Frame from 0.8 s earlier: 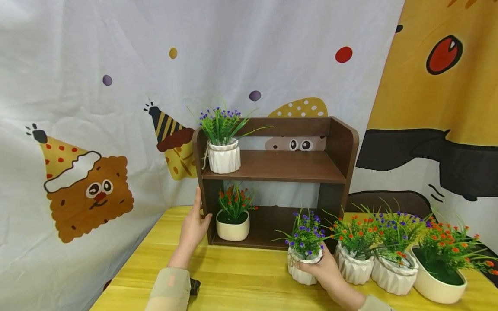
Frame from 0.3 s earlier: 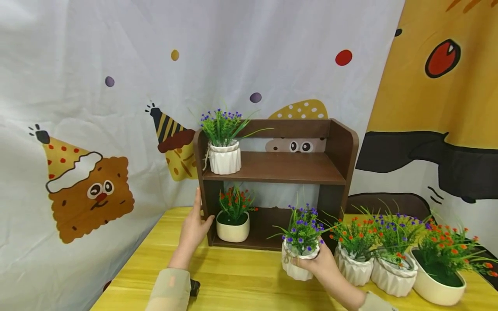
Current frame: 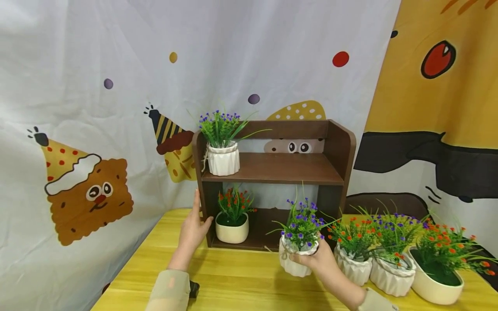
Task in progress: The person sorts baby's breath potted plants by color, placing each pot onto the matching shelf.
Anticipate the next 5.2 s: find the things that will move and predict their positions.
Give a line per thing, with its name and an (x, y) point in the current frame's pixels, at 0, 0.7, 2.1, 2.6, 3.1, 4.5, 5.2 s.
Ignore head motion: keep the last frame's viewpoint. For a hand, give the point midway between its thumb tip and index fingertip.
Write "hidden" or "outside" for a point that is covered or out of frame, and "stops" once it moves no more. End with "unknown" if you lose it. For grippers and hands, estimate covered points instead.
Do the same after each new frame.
purple baby's breath in white ribbed pot: (298, 246) (300, 225) (292, 171) (289, 147) (282, 130) (264, 138) (260, 145)
right hand: (298, 246) (299, 222) (291, 169) (288, 144) (279, 129) (264, 134) (261, 141)

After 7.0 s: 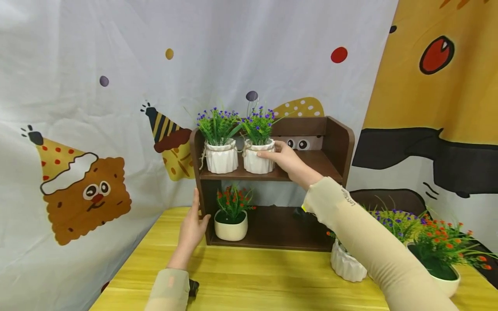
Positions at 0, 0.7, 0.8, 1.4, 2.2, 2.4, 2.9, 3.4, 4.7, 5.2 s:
orange baby's breath in white ribbed pot: (345, 259) (345, 259) (345, 259) (345, 259) (345, 259) (345, 259) (358, 247) (358, 246) (355, 249) (353, 246)
right hand: (268, 146) (296, 199) (298, 217) (327, 274) (372, 265) (370, 265) (365, 260) (361, 257) (355, 251) (352, 250)

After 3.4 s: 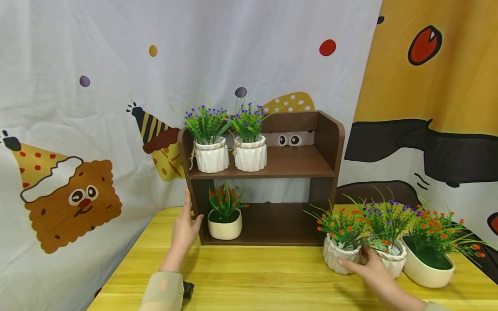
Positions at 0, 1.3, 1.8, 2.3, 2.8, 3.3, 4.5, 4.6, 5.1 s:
orange baby's breath in white ribbed pot: (342, 246) (343, 247) (341, 245) (338, 245) (335, 245) (324, 242) (295, 240) (291, 240) (283, 243)
right hand: (355, 251) (349, 245) (346, 244) (341, 244) (339, 247) (327, 244) (297, 238) (295, 238) (287, 244)

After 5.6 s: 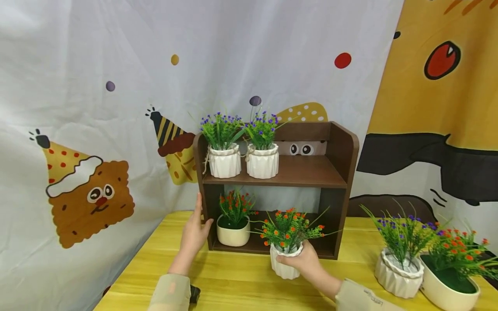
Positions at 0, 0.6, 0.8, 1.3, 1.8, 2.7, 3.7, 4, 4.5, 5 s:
orange baby's breath in white ribbed pot: (286, 249) (281, 238) (280, 236) (277, 227) (275, 223) (272, 223) stops
right hand: (287, 251) (280, 239) (279, 236) (276, 227) (274, 221) (270, 222) stops

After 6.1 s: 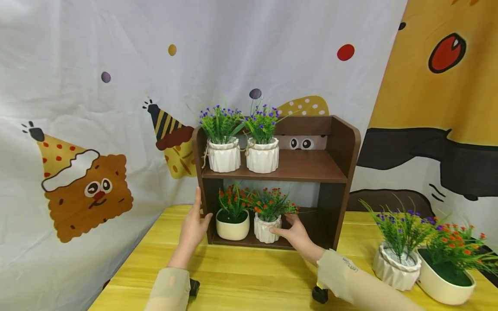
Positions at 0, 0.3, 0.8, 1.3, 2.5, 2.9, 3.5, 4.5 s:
purple baby's breath in white ribbed pot: (398, 256) (398, 256) (398, 256) (398, 256) (398, 256) (397, 256) (397, 255) (403, 234)
right hand: (280, 221) (299, 225) (342, 241) (385, 252) (414, 257) (406, 251) (399, 253) (408, 233)

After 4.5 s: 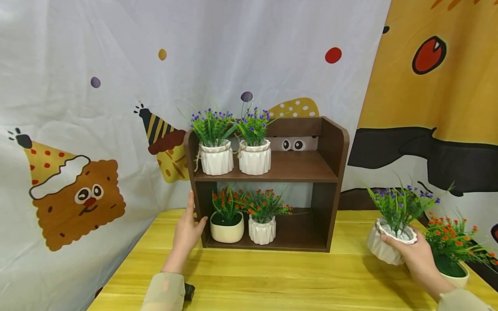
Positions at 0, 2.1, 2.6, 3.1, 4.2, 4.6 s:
purple baby's breath in white ribbed pot: (394, 231) (394, 202) hidden hidden (342, 163) (332, 152)
right hand: (398, 230) (399, 203) unknown

